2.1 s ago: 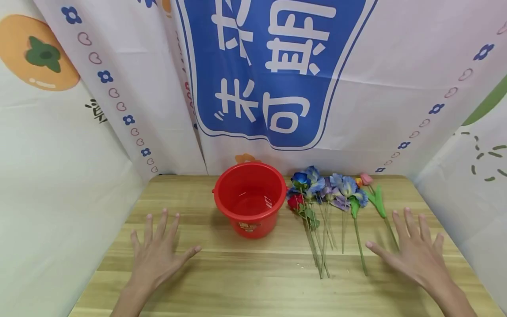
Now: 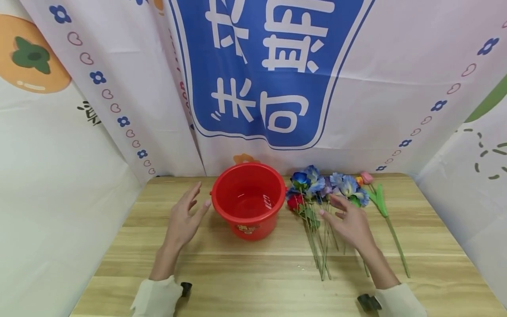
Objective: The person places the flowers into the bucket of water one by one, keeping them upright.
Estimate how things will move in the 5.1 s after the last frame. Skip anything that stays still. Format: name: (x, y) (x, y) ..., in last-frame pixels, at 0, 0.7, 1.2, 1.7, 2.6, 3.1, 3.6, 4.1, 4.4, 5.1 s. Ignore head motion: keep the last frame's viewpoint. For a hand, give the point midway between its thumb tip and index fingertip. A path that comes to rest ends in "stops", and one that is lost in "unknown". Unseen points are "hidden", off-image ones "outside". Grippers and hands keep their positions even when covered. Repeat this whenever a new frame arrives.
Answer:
dark blue artificial rose: (299, 182) (299, 182) (299, 182) (298, 182) (300, 175) (304, 162) (307, 145) (299, 121) (293, 102) (264, 121)
right hand: (317, 201) (300, 201) (299, 202) (296, 206) (298, 204) (301, 196) (298, 182) (288, 161) (279, 146) (255, 157)

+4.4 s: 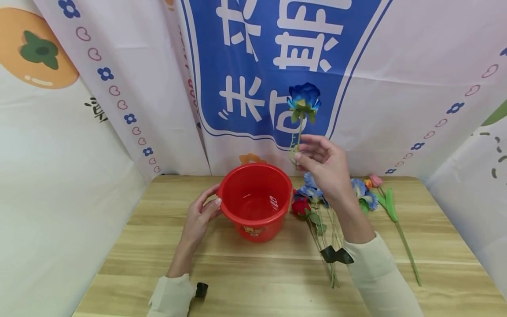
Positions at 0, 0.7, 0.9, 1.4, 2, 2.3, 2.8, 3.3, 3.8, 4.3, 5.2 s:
dark blue artificial rose: (304, 102) (273, 120) (267, 126) (246, 140) (241, 148) (241, 154) stops
right hand: (289, 146) (263, 157) (258, 163) (243, 174) (241, 181) (241, 180) (273, 171) (315, 183) (327, 191) (325, 196) (323, 203)

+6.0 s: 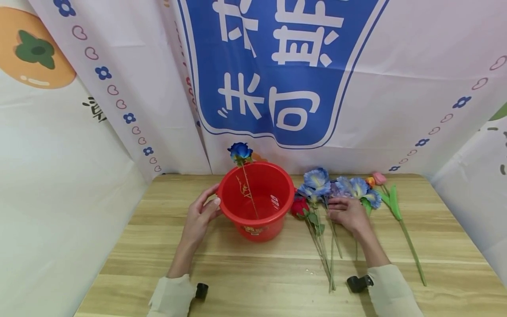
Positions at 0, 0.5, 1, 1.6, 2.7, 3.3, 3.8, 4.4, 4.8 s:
light blue artificial iris: (317, 181) (324, 174) (331, 161) (340, 154) (321, 130) (294, 111) (273, 108) (256, 127) (254, 135)
right hand: (320, 207) (321, 201) (325, 194) (328, 190) (309, 170) (284, 154) (266, 151) (254, 166) (252, 170)

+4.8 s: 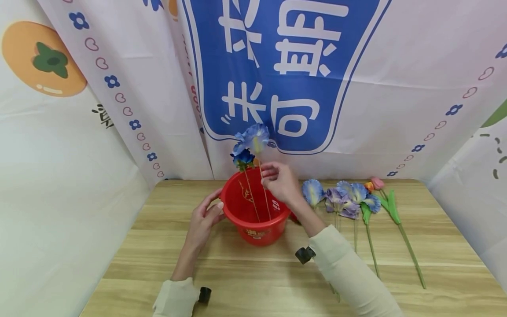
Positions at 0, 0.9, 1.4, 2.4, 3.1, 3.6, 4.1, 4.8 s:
light blue artificial iris: (256, 140) (260, 150) stops
light blue artificial iris: (313, 191) (313, 191) (313, 191) (313, 191) (313, 191) (307, 189) (309, 185) (313, 172)
right hand: (255, 174) (268, 175) (295, 179) (312, 196) (311, 209) (309, 215) (309, 212) (312, 200)

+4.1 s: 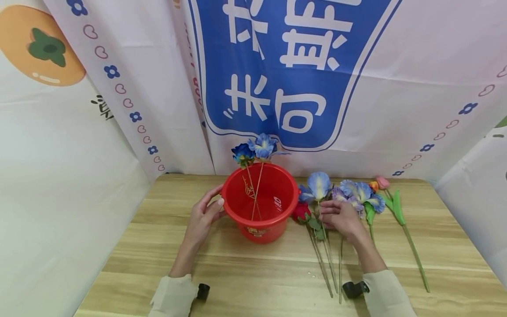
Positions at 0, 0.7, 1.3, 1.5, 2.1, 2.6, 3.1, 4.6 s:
light blue artificial iris: (317, 187) (321, 173) (326, 163) (330, 159) (325, 129) (315, 104) (311, 93) (237, 143)
right hand: (312, 211) (315, 199) (317, 192) (318, 189) (308, 163) (297, 143) (294, 132) (241, 168)

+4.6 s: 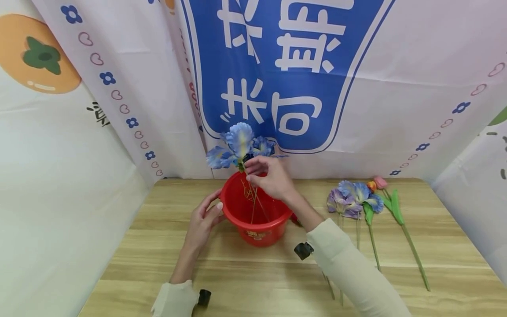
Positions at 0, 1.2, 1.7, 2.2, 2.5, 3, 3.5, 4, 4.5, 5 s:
light blue artificial iris: (234, 146) (218, 167) stops
purple artificial iris: (341, 203) (341, 203) (341, 203) (341, 203) (341, 203) (341, 203) (341, 203) (341, 203) (338, 198) (335, 192)
right hand: (239, 171) (239, 177) (258, 173) (306, 173) (324, 178) (339, 192) (340, 206) (338, 215) (335, 220) (332, 219)

